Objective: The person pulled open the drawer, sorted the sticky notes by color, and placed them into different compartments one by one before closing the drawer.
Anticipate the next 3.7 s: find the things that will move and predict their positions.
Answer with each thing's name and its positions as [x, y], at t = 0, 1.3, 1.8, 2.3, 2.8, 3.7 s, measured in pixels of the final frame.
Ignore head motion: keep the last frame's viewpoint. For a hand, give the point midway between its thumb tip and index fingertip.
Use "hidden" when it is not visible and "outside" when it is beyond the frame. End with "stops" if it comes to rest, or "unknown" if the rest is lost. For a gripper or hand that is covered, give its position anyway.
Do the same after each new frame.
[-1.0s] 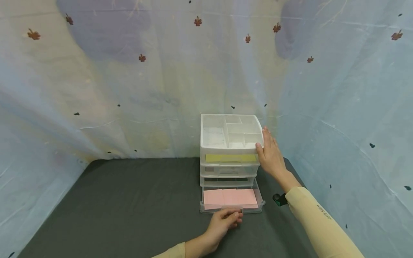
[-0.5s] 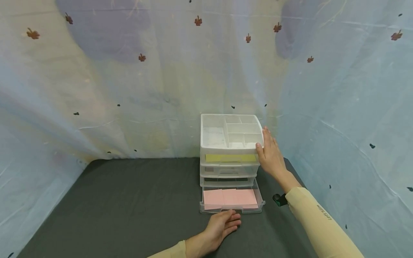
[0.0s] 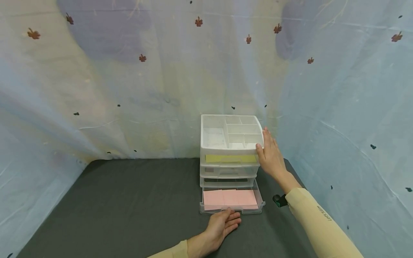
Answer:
clear plastic drawer with pink sticky notes: [231, 201] [230, 195] [228, 190] [227, 186] [227, 182] [227, 181]
left hand: [231, 212] [230, 203] [228, 195] [227, 190] [226, 184] [220, 183]

